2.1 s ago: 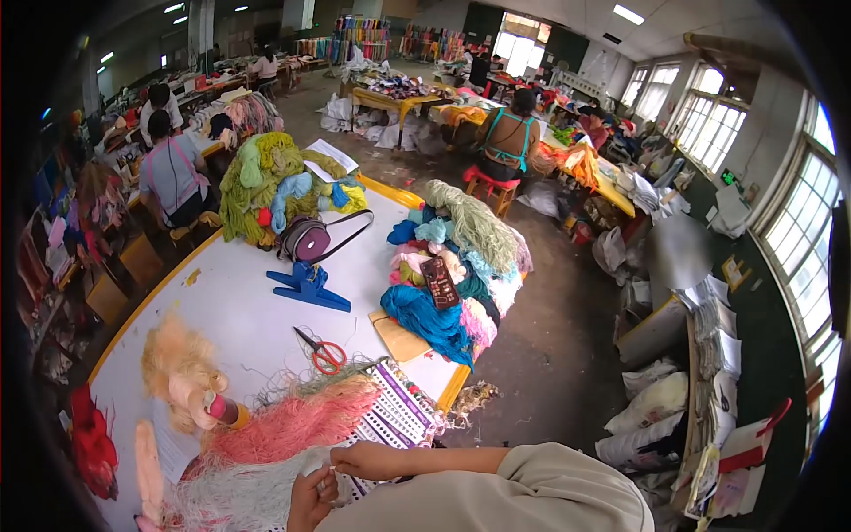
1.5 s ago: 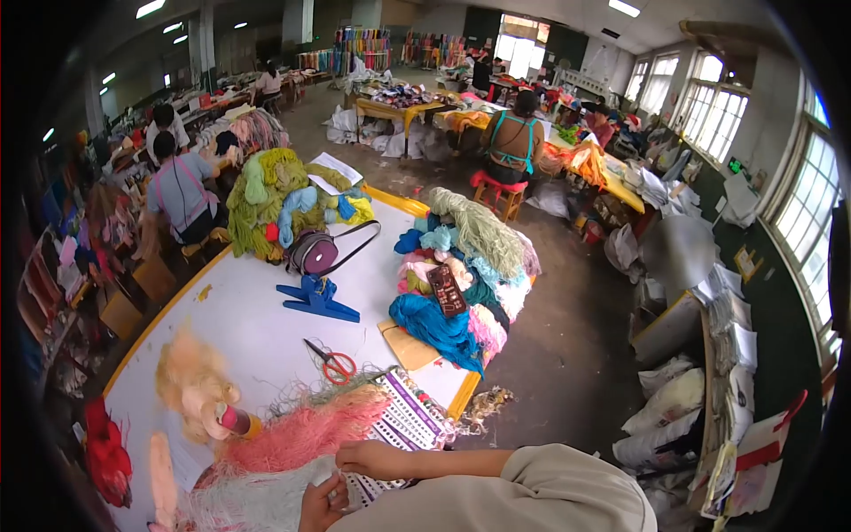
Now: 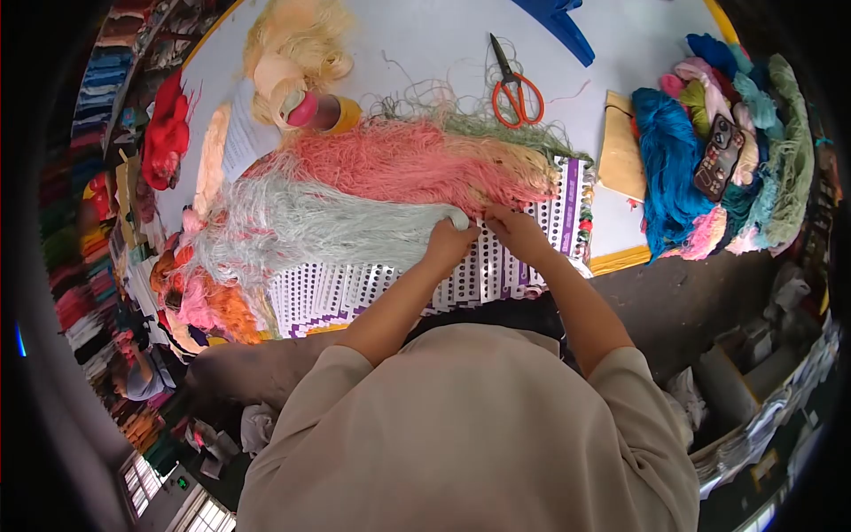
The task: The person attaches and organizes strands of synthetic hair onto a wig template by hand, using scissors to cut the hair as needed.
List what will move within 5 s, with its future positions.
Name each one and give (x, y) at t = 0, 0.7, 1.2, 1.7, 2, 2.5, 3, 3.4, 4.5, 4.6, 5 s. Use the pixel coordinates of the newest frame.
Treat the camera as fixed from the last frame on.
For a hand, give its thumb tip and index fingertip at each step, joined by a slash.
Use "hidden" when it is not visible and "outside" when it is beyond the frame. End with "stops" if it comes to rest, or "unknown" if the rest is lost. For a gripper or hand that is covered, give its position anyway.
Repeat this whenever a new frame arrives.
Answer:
pale silver-blue thread bundle: (322, 227) (323, 222) (326, 225) (289, 240) (238, 297) (229, 321) (221, 338) stops
left hand: (476, 231)/(473, 238) (464, 219)/(464, 226) (476, 227)/(468, 226) (274, 216)/(288, 211) (334, 256)/(375, 235) (368, 300)/(403, 275) (359, 331)/(386, 311) (350, 326)/(388, 303) (367, 314)/(397, 295) (369, 315)/(398, 296) (355, 315)/(401, 294)
right hand: (492, 223)/(493, 220) (491, 221)/(493, 216) (487, 236)/(491, 223) (480, 240)/(489, 228) (440, 256)/(439, 250) (399, 314)/(400, 307) (398, 328)/(395, 328) (414, 324)/(407, 323) (418, 317)/(417, 321) (418, 318)/(418, 323) (446, 317)/(441, 324)

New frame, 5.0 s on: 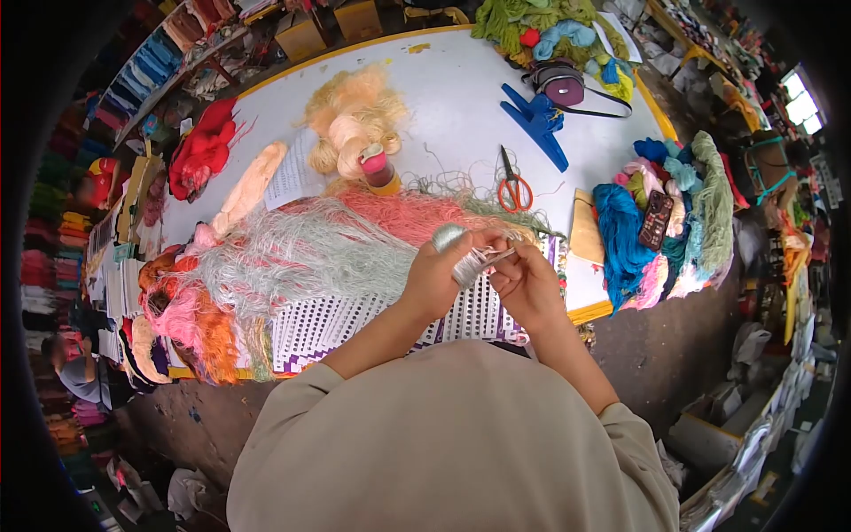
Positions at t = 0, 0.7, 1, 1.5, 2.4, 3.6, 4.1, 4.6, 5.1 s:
pale silver-blue thread bundle: (327, 257) (354, 257) (365, 253) (338, 254) (340, 251) (329, 258) (360, 244) (380, 242) (377, 240)
left hand: (467, 234)/(489, 233) (480, 280)/(480, 281) (465, 264)/(469, 274) (267, 246)/(272, 243) (271, 224)/(273, 235) (234, 237)/(225, 240) (461, 268)/(462, 271) (499, 272)/(497, 274) (473, 257)/(472, 262)
right hand: (516, 242)/(514, 246) (507, 293)/(509, 291) (515, 253)/(511, 259) (691, 317)/(687, 318) (661, 278)/(662, 279) (707, 330)/(709, 332) (535, 276)/(533, 277) (507, 267)/(509, 266) (504, 271)/(506, 269)

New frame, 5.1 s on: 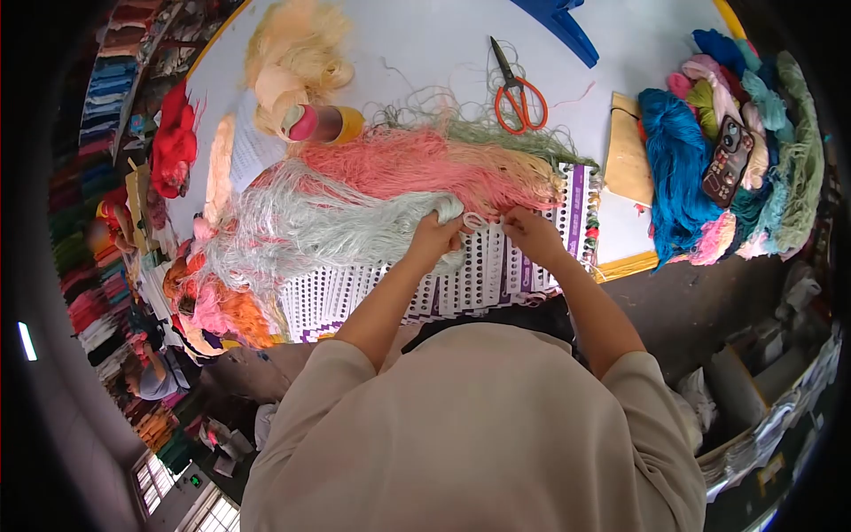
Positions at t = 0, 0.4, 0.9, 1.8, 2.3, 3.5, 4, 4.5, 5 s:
pale silver-blue thread bundle: (330, 229) (328, 229) (329, 230) (335, 233) (336, 232) (259, 325) (247, 330) stops
left hand: (460, 219)/(462, 223) (469, 217)/(460, 218) (470, 219)/(458, 216) (487, 236)/(487, 233) (479, 238)/(477, 237) (400, 308)/(445, 280) (375, 311)/(417, 300) (387, 321)/(433, 300) (398, 312)/(422, 297)
right hand: (508, 228)/(512, 223) (506, 229)/(510, 224) (506, 230)/(510, 226) (508, 229)/(513, 225) (505, 245)/(509, 229) (435, 321)/(433, 312) (443, 318)/(436, 325) (424, 329)/(426, 324) (433, 324)/(433, 325)

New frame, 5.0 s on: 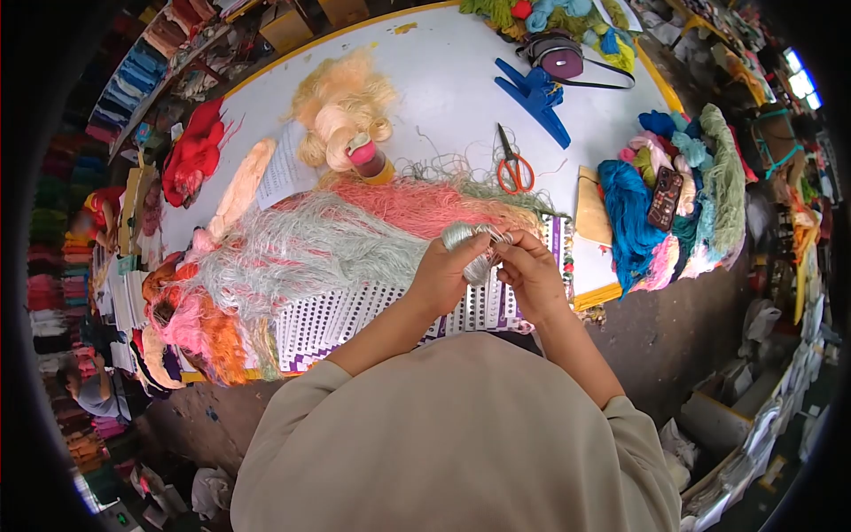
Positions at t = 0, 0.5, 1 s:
pale silver-blue thread bundle: (330, 250) (356, 244) (358, 243)
left hand: (482, 234)/(493, 231) (391, 210)/(397, 216) (335, 234)/(344, 222)
right hand: (503, 245)/(503, 245) (608, 242)/(600, 248) (689, 276)/(687, 270)

